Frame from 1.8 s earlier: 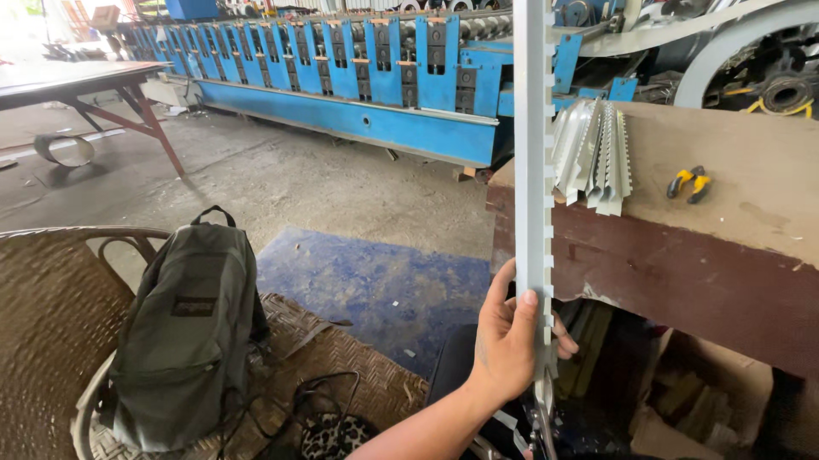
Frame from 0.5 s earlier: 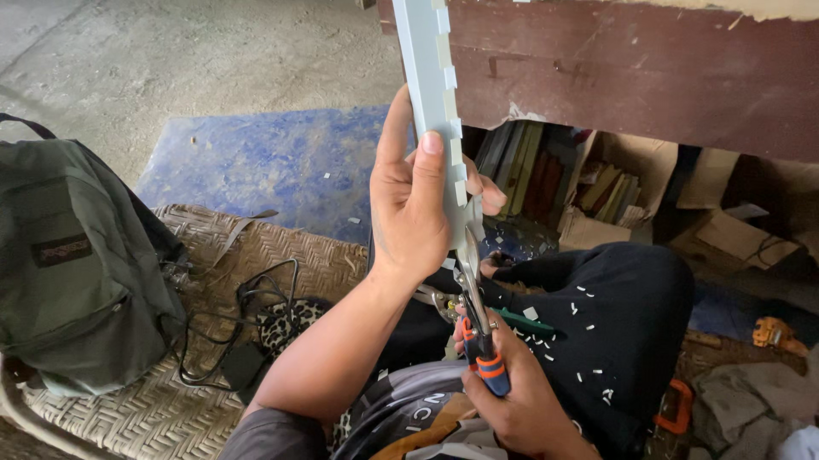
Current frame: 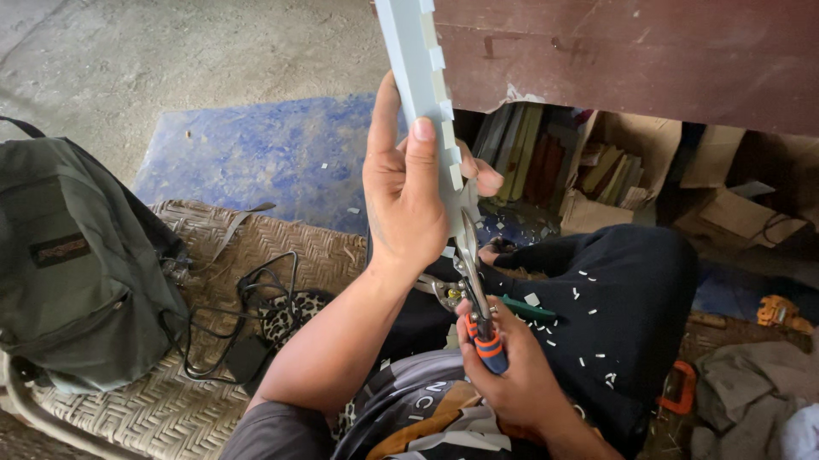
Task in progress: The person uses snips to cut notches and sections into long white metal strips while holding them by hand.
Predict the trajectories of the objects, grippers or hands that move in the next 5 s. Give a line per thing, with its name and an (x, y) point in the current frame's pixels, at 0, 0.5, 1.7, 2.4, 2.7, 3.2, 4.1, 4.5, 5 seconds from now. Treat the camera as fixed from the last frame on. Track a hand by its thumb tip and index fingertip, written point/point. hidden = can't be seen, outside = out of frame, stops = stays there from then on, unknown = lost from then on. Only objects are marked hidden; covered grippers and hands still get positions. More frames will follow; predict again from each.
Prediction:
long white notched metal strip: (413, 51) (424, 61) (416, 69) (424, 81) (427, 80) (419, 90) (431, 104) (426, 84) (415, 34)
left hand: (425, 124)/(407, 65) (434, 134)/(415, 73) (420, 110)/(401, 48) (442, 125)/(421, 69) (445, 131)/(425, 73) (440, 147)/(421, 91) (454, 164)/(445, 118) (433, 132)/(438, 88) (443, 94)/(441, 44)
right hand: (463, 351)/(455, 311) (470, 358)/(454, 306) (468, 375)/(455, 315) (471, 368)/(455, 309) (465, 362)/(455, 315) (471, 367)/(455, 307) (463, 358)/(454, 312) (469, 382)/(450, 309) (478, 359)/(458, 300)

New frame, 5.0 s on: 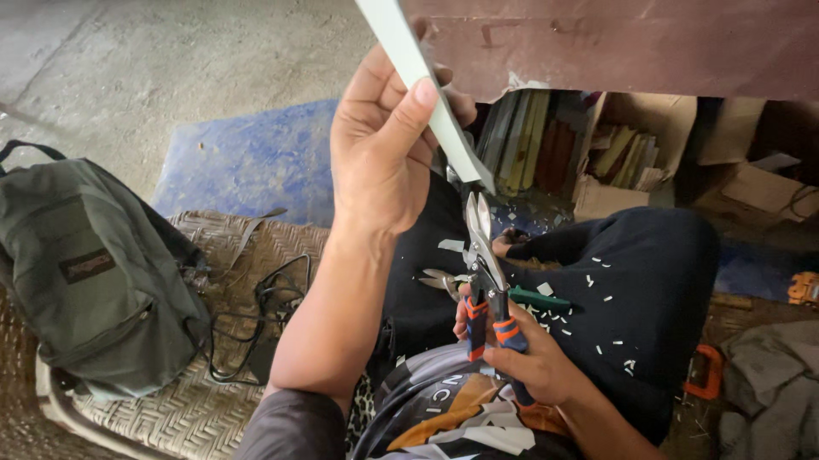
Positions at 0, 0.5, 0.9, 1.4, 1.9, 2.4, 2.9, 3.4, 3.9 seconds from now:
long white notched metal strip: (394, 32) (300, 43) (251, 142) (265, 175) (255, 163) (266, 84) (275, 90) (283, 86) (373, 77)
snips with orange and blue handles: (489, 284) (493, 285) (496, 273) (498, 274) (494, 268) (493, 287) (493, 288) (495, 290) (477, 315)
left hand: (427, 91)/(422, 39) (414, 107)/(405, 89) (420, 152)/(396, 136) (420, 173)/(394, 161) (404, 165)/(381, 152) (391, 144)/(382, 131) (400, 151)/(389, 142) (406, 151)/(393, 142) (382, 95)/(383, 81)
right hand: (486, 354)/(464, 295) (484, 360)/(466, 292) (481, 352)/(470, 275) (485, 352)/(473, 273) (468, 329)/(467, 294) (478, 350)/(470, 304) (478, 349)/(470, 308) (480, 347)/(472, 311) (477, 364)/(460, 313)

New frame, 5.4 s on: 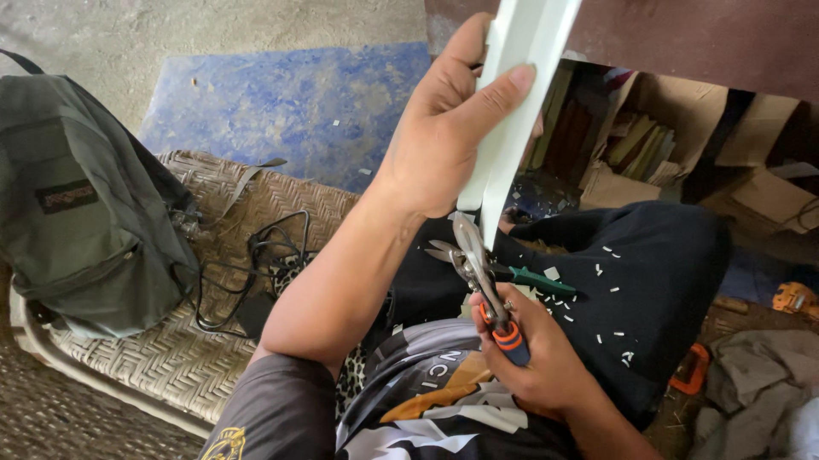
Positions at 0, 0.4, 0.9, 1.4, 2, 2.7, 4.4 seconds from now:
long white notched metal strip: (527, 51) outside outside outside outside outside hidden
snips with orange and blue handles: (489, 294) (481, 322) (481, 262) (481, 262) hidden hidden (460, 325)
left hand: (527, 76)/(537, 59) (488, 71)/(480, 24) (465, 74)/(450, 81) outside outside outside outside
right hand: (485, 344)/(476, 302) (476, 358)/(480, 273) (492, 282)/(479, 260) (610, 231)/(626, 200) (605, 241)/(611, 221) (590, 251)/(593, 236) (471, 359)/(469, 257)

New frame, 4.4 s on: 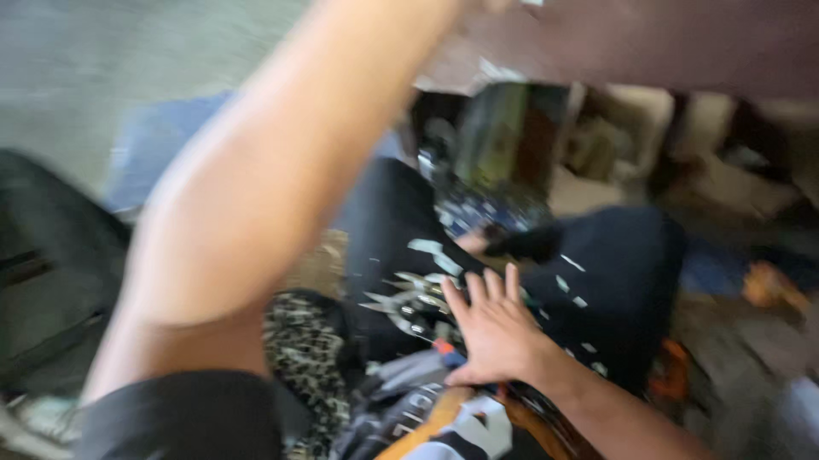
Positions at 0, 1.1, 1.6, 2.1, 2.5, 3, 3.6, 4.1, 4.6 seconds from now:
long white notched metal strip: hidden (615, 43) (613, 90) (551, 27) (596, 64) outside (594, 33) (599, 104) (596, 226)
snips with orange and blue handles: (442, 342) (502, 315) (498, 314) (509, 279) (498, 265) (482, 272) (463, 281) (486, 279) (500, 320)
left hand: outside (491, 113)/(510, 173) (526, 169)/(506, 167) (485, 145)/(458, 149) (500, 175)/(468, 140) (499, 149)/(463, 117) (480, 170)/(470, 140) (480, 193)/(495, 159) (483, 251)/(502, 216)
right hand: (450, 379)/(443, 277) (481, 366)/(468, 307) (483, 359)/(471, 323) (507, 275)/(502, 298) (500, 264)/(496, 279) unknown

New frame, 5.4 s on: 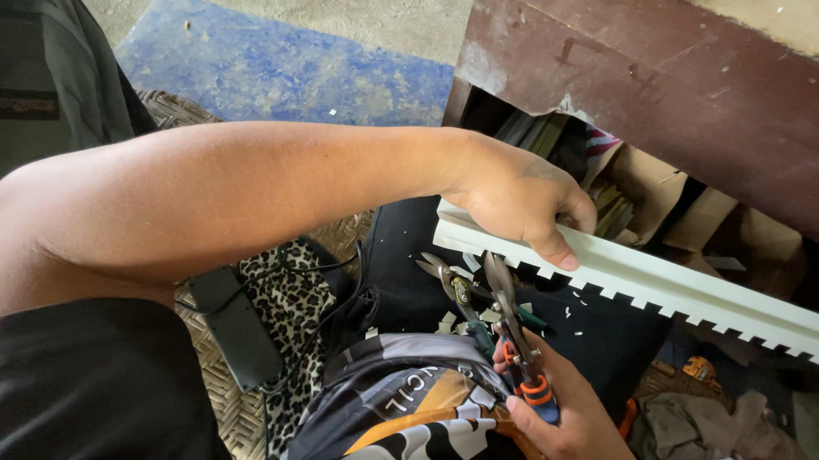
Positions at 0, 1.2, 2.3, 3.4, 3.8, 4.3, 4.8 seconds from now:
long white notched metal strip: (659, 284) (648, 287) (680, 214) (531, 45) (531, 61) (535, 70) (547, 5)
snips with orange and blue handles: (518, 342) (507, 328) (513, 331) (542, 314) (529, 315) stops
left hand: (568, 275)/(571, 256) (551, 277)/(559, 255) (577, 238)/(571, 219) (555, 87)/outside (549, 114)/(521, 12) (559, 123)/(522, 25) (556, 129)/(532, 41)
right hand: (515, 404)/(503, 343) (501, 370)/(493, 331) (505, 378)/(501, 321) (515, 359)/(532, 303) (502, 363)/(512, 311) (498, 364)/(508, 305) (518, 316)/(508, 296)

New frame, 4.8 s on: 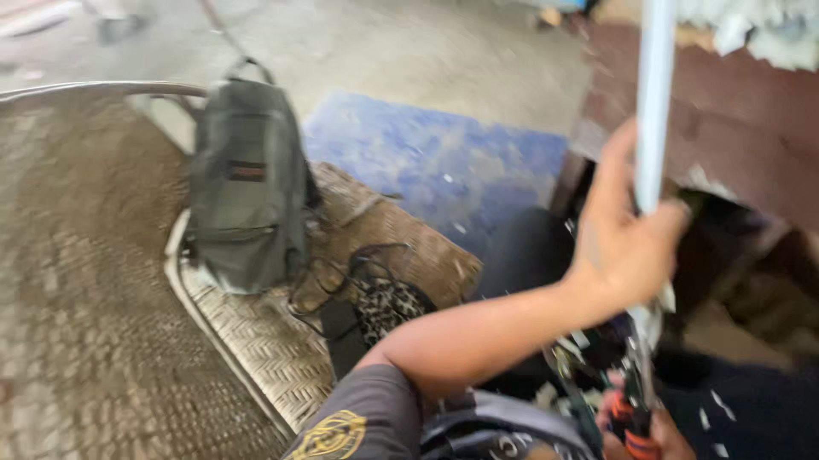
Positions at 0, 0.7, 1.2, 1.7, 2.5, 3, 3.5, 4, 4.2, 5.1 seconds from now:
long white notched metal strip: (655, 96) (648, 118) (653, 144) (647, 155) (658, 163) (696, 165) (667, 167) (696, 180) (703, 183) (673, 190)
snips with orange and blue handles: (639, 396) (621, 404) (620, 398) (618, 392) (624, 378) (640, 399) (613, 405) (620, 399) (613, 399) (611, 395)
left hand: (668, 204)/(640, 126) (663, 231)/(634, 125) (663, 229)/(633, 121) (654, 232)/(628, 127) (661, 213)/(646, 122) (713, 190)/(719, 123) (647, 124)/(684, 140) (671, 152)/(702, 176) (671, 156)/(704, 183) (648, 182)/(676, 142)
right hand: (630, 398)/(618, 373) (590, 442)/(596, 394) (593, 438)/(594, 394) (592, 441)/(595, 383) (592, 419)/(596, 387) (600, 446)/(607, 389) (587, 459)/(588, 399) (589, 444)/(593, 389) (587, 438)/(589, 397) (583, 436)/(587, 390)

